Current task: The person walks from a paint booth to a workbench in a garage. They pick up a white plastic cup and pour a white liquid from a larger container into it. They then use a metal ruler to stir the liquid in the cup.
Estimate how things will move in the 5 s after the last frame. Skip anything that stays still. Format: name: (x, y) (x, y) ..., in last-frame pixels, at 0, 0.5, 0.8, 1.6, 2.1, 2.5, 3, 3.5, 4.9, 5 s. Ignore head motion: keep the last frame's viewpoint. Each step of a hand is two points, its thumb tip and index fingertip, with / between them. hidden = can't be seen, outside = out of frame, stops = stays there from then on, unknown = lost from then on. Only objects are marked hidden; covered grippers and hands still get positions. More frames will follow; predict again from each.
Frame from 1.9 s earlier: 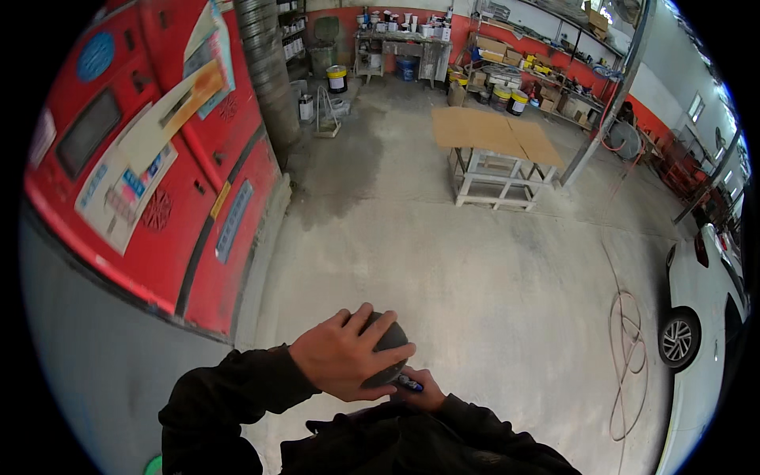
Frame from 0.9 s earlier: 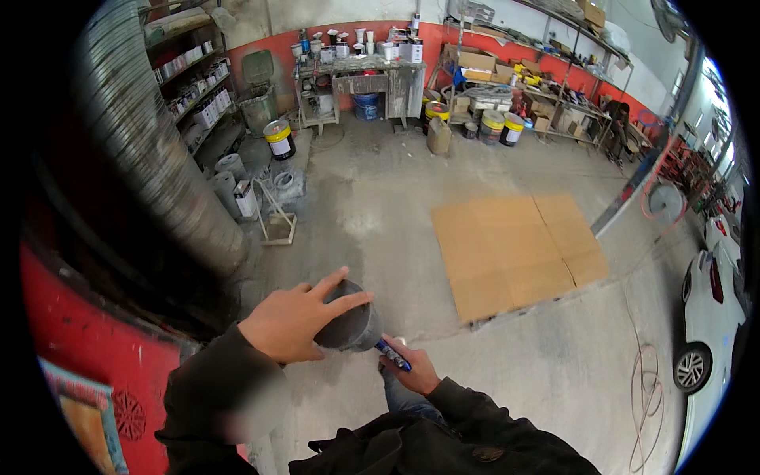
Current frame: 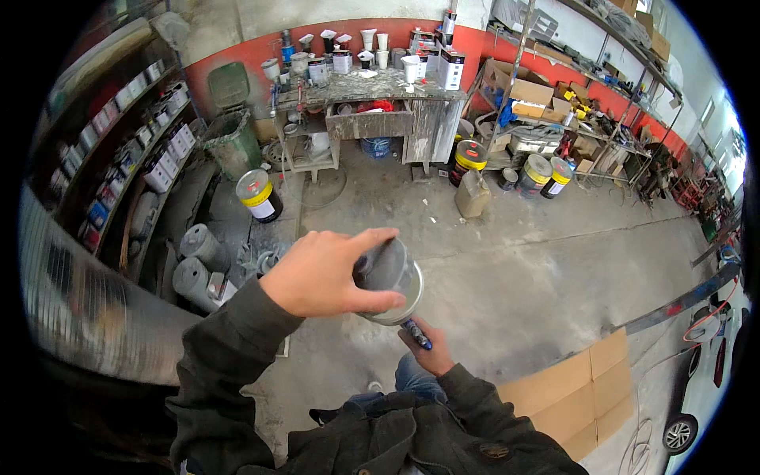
blue spray gun with paint cup: (401, 304) (398, 155) (411, 116) (445, 83) (446, 86) (450, 87) (441, 80) (439, 76) (426, 38) (425, 37)
round gray spray cup lid: (380, 273) (321, 111) (318, 103) (356, 96) (360, 82) stops
translucent plastic mixing cup: (411, 74) (411, 74) (411, 74) (411, 74) hidden hidden hidden (411, 80) (401, 62) (401, 61)
metal ruler: hidden hidden hidden (417, 43) (417, 43) (417, 43) (424, 55) (423, 47) (408, 31) (408, 31)
left hand: (390, 302)/(386, 231) (297, 107)/(324, 110) (300, 105)/(320, 104) (350, 100)/(350, 103) (392, 84)/(390, 81) (408, 77)/(405, 67) (416, 88)/(414, 83) (416, 81)/(413, 75) (405, 63)/(400, 58) (405, 63)/(400, 57)
right hand: (401, 335)/(406, 312) (395, 178)/(396, 173) (404, 135)/(406, 136) (432, 92)/(436, 94) (434, 92)/(442, 94) (437, 93)/(445, 95) (436, 85)/(444, 82) (444, 80)/(449, 75) (444, 30)/(433, 24) (443, 27)/(432, 22)

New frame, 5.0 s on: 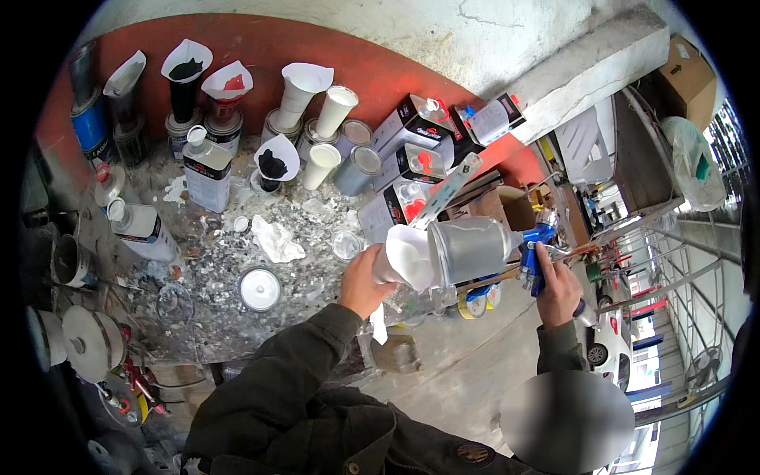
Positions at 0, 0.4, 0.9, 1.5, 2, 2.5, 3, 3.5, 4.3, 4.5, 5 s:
blue spray gun with paint cup: (484, 249) (512, 243) (522, 240) (525, 229) (522, 227) (517, 219) (518, 219) (512, 227) (403, 254) (386, 252) (385, 256)
white paper cone strainer: (408, 255) (423, 259) (431, 259) (432, 256) (429, 254) (425, 252) (427, 250) (424, 252) (341, 262) (315, 254) (203, 210)
translucent plastic mixing cup: (382, 267) (395, 268) (403, 268) (402, 266) (400, 265) (395, 262) (396, 261) (393, 262) (316, 280) hidden hidden
metal ruler: (445, 190) (459, 190) (473, 188) (478, 182) (476, 179) (470, 175) (464, 177) (457, 183) (364, 189) (325, 173) (194, 135)
left hand: (395, 285)/(382, 248) (408, 287)/(393, 250) (415, 289)/(401, 250) (415, 287)/(402, 245) (412, 285)/(399, 242) (410, 284)/(393, 241) (407, 280)/(392, 241) (403, 282)/(388, 242) (337, 291)/(315, 252) (315, 285)/(291, 254) (212, 241)/(198, 223)
right hand: (545, 272)/(539, 242) (586, 257)/(579, 226) (601, 257)/(593, 224) (603, 247)/(594, 216) (597, 242)/(590, 209) (594, 235)/(586, 203) (591, 234)/(584, 203) (573, 242)/(569, 213) (388, 305)/(390, 300) (368, 305)/(371, 305) (368, 301)/(369, 301)

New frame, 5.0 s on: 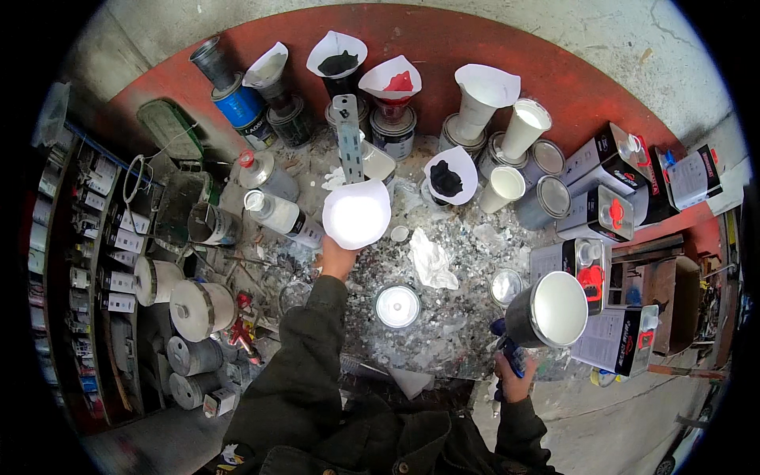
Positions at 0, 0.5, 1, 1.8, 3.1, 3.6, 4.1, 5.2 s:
blue spray gun with paint cup: (538, 317) (549, 322) (542, 330) (354, 372) (289, 300) (285, 305) stops
paint-splattered workbench drawer: (404, 386) (404, 386) (404, 386) (404, 386) (404, 386) (393, 379) (396, 373) (387, 386)
left hand: (365, 240)/(354, 218) (374, 234)/(362, 215) (375, 237)/(362, 218) (380, 419)/(376, 400) (290, 357)/(282, 347) (350, 398)/(355, 383) (345, 390)/(353, 383) (325, 422)/(316, 406)
right hand: (499, 356)/(501, 355) (505, 358)/(509, 365) (497, 366)/(502, 367) (376, 381)/(373, 363) (428, 379)/(429, 374) (424, 409)/(427, 394) (427, 405)/(428, 400) (393, 227)/(393, 218)

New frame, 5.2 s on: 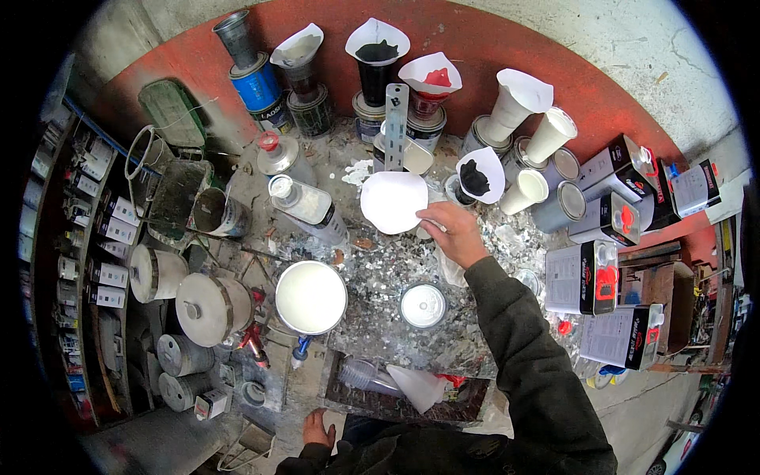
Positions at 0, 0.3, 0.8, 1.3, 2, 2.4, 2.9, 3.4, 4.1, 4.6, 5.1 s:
white paper cone strainer: (394, 201) (391, 200) (399, 185) (414, 181) (305, 302) (312, 299) stops
left hand: (332, 428)/(323, 411) (334, 425)/(324, 408) (339, 426)/(329, 410) (339, 422)/(329, 407) (337, 414)/(328, 400) (331, 406)/(329, 394) (336, 385)/(338, 380) (355, 401)/(349, 394) (495, 303)/(486, 275) (551, 162)/(512, 133) (572, 143)/(547, 114)
right hand: (424, 224)/(425, 215) (424, 224)/(423, 216) (428, 222)/(429, 212) (429, 227)/(433, 219) (353, 324)/(350, 316) (393, 354)/(391, 338) (500, 387)/(506, 379) (502, 402)/(504, 399) (517, 375)/(516, 374) (521, 364)/(520, 363) (523, 364)/(522, 362)

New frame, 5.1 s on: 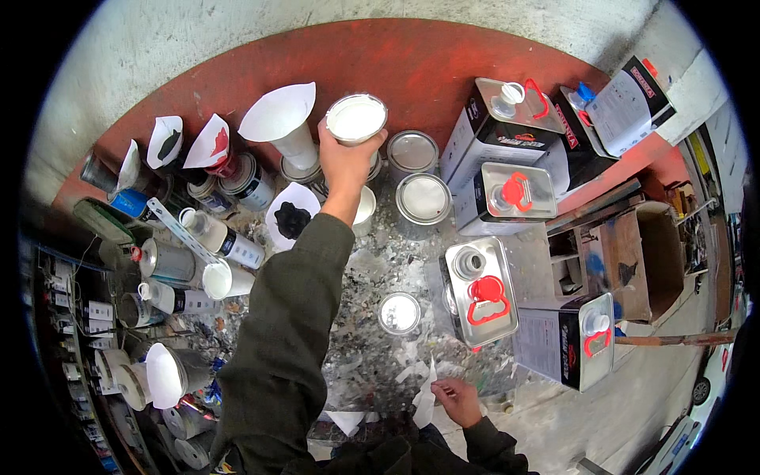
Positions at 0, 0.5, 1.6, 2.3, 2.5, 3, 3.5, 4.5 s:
white plastic cup: (356, 121) (289, 329) (299, 416) (295, 445) (288, 454) (294, 465) (309, 453) (319, 455)
white plastic cup: (365, 209) (365, 209) (371, 279) (370, 352) (372, 414) outside (391, 473) outside
left hand: (385, 130)/(345, 111) (331, 346)/(283, 299) (335, 427)/(293, 392) (331, 454)/(290, 418) (323, 461)/(284, 422) (324, 468)/(294, 431) (335, 457)/(304, 417) (351, 458)/(322, 414)
right hand: (433, 390)/(435, 386) (393, 346)/(399, 331) (368, 304)/(378, 264) (367, 363)/(388, 317) (365, 411)/(385, 370) (381, 462)/(399, 448) (394, 461)/(412, 440) outside/(444, 457)

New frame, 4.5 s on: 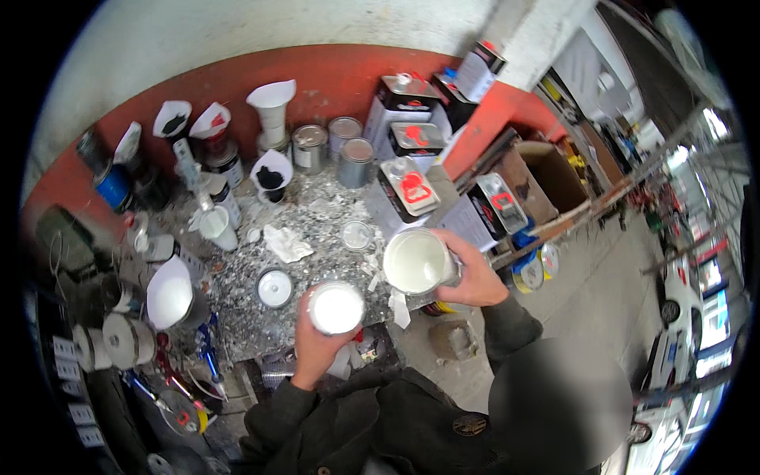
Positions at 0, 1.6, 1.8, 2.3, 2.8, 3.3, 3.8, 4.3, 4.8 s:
white plastic cup: (335, 309) (361, 256) stops
white plastic cup: (419, 261) (396, 211) (396, 206) (402, 203) (406, 205) (398, 213) (389, 217) (387, 216) (383, 212)
left hand: (360, 328)/(324, 288) (383, 281)/(338, 237) stops
right hand: (434, 288)/(426, 236) (428, 226)/(314, 206) (427, 222)/(307, 203) (432, 217)/(311, 200) (428, 225)/(309, 204) (439, 224)/(314, 205) (425, 224)/(310, 210) (423, 224)/(308, 210) (416, 216)/(307, 205)

